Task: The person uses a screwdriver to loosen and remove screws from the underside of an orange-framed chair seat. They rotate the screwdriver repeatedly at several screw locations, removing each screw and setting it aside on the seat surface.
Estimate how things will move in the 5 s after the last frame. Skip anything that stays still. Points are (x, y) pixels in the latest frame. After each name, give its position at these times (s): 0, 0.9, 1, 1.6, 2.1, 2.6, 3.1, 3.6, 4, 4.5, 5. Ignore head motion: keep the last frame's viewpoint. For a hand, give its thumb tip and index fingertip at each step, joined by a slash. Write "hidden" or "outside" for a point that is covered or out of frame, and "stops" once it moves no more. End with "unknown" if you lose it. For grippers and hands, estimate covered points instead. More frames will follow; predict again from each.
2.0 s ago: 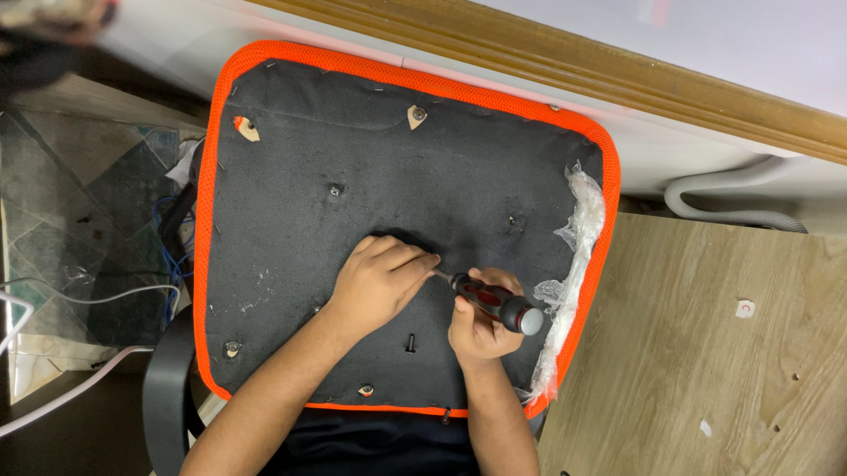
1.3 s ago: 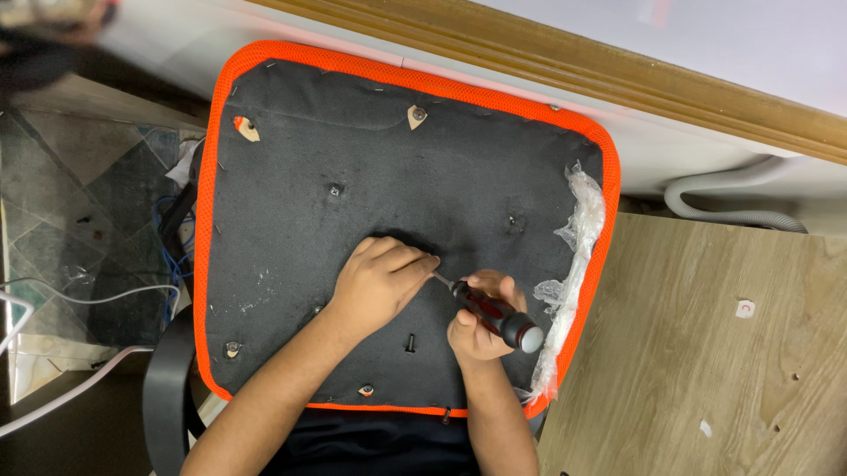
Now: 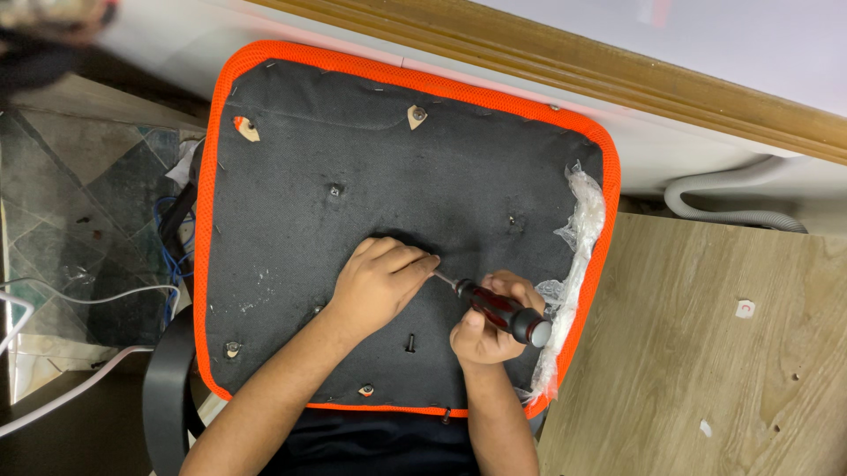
red and black screwdriver: (498, 308) (500, 307) (505, 310) (499, 305) (504, 308) (506, 308) (501, 296) (502, 303) (499, 307) (509, 301) (515, 287)
right hand: (475, 310)/(519, 285) (472, 306)/(535, 301) (481, 309)/(534, 292) (471, 305)/(533, 288) (477, 307)/(542, 288) (489, 307)/(542, 289) (474, 295)/(536, 292) (478, 307)/(547, 299) (479, 310)/(545, 304) (472, 296)/(555, 280) (477, 285)/(508, 248)

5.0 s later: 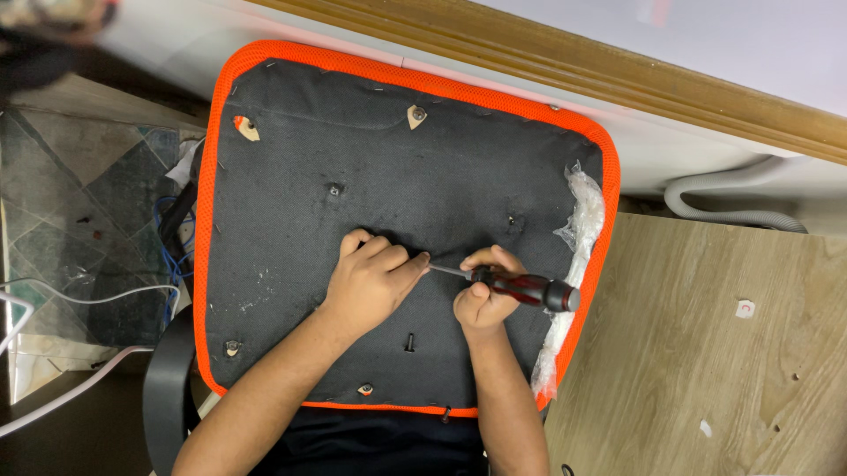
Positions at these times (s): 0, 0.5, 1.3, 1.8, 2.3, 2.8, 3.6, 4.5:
red and black screwdriver: (513, 286) (507, 291) (511, 290) (516, 300) (507, 302) (483, 308) (496, 300) (502, 305)
right hand: (475, 284)/(506, 247) (464, 281)/(512, 265) (489, 297)/(552, 273) (489, 297)/(551, 284) (479, 301)/(538, 288) (461, 309)/(508, 286) (461, 287)/(529, 291) (468, 299)/(537, 286)

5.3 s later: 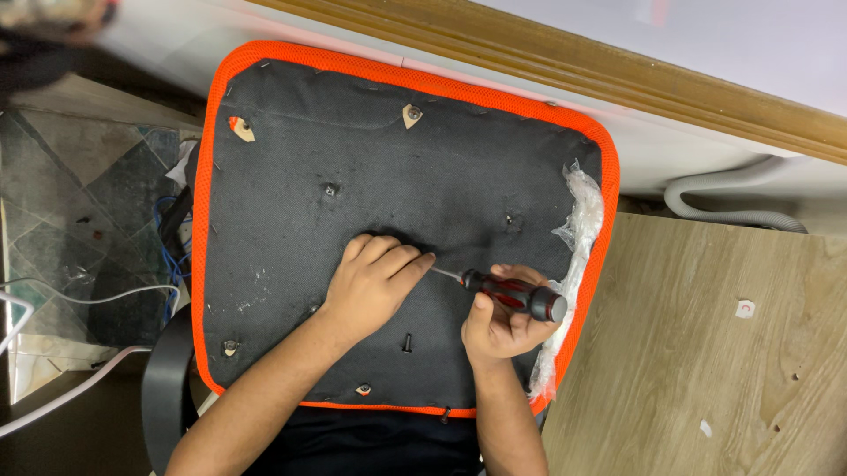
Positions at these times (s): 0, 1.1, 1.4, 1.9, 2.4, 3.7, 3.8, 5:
red and black screwdriver: (507, 292) (488, 300) (488, 300) (488, 312) (490, 302) (501, 304) (499, 301) (489, 309)
right hand: (479, 296)/(547, 284) (470, 311)/(524, 295) (475, 310)/(524, 284) (464, 316)/(539, 309) (469, 302)/(542, 286) (477, 299)/(546, 278) (478, 296)/(542, 289) (468, 305)/(536, 302)

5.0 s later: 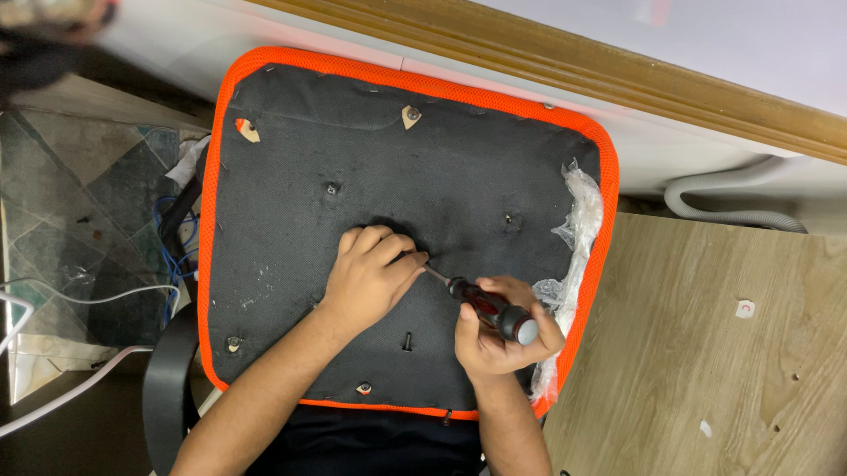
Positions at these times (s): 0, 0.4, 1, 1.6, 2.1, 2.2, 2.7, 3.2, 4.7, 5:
red and black screwdriver: (487, 307) (488, 301) (497, 309) (495, 287) (499, 293) (496, 296) (503, 296) (505, 289) (510, 299) (510, 298)
left hand: (425, 268)/(425, 257) (426, 268)/(426, 258) (424, 268)/(426, 258) (424, 267)/(426, 257) (425, 268)/(425, 257) (425, 269)/(425, 258) (426, 268)/(424, 257) (425, 267)/(424, 258) (426, 268)/(424, 258) (420, 339)/(408, 324)
right hand: (466, 303)/(533, 299) (468, 299)/(535, 293) (472, 306)/(539, 287) (453, 282)/(495, 266) (463, 293)/(509, 263) (462, 289)/(508, 261) (478, 294)/(523, 263) (492, 297)/(541, 270) (500, 299)/(566, 298) (503, 297)/(569, 297)

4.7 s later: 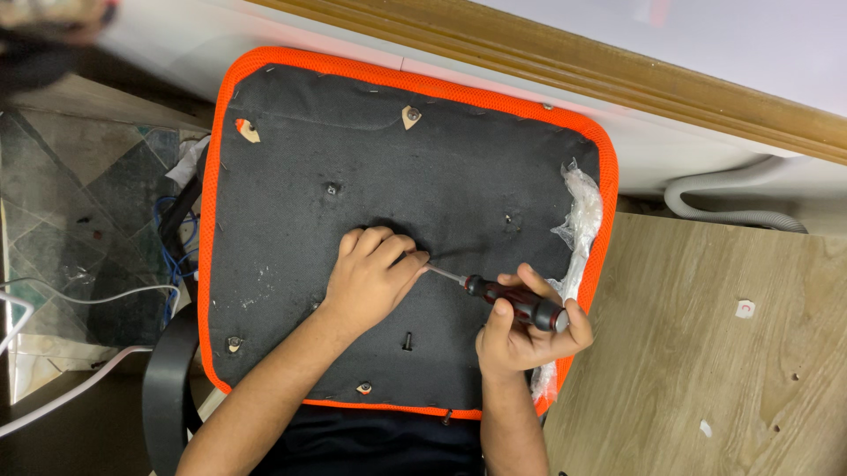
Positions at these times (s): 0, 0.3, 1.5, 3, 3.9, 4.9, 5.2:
left hand: (427, 268)/(425, 258) (421, 340)/(409, 324) (379, 398)/(404, 321) (424, 268)/(430, 256) stops
right hand: (502, 300)/(567, 299) (504, 298)/(570, 298) (514, 293)/(580, 291) (492, 306)/(540, 267) (494, 304)/(540, 281) (505, 304)/(555, 283) (489, 309)/(547, 294)

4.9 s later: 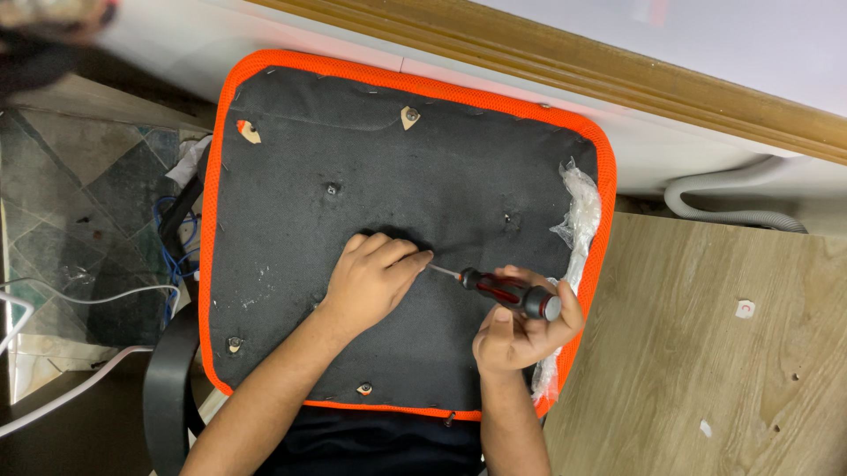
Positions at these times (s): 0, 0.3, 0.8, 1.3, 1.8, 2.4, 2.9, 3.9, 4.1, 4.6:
right hand: (504, 303)/(554, 283) (488, 309)/(546, 294) (503, 310)/(561, 296) (500, 310)/(568, 288) (509, 310)/(568, 288) (508, 298)/(579, 286) (510, 314)/(571, 299) (504, 321)/(561, 303) (495, 325)/(560, 306) (503, 314)/(562, 305)

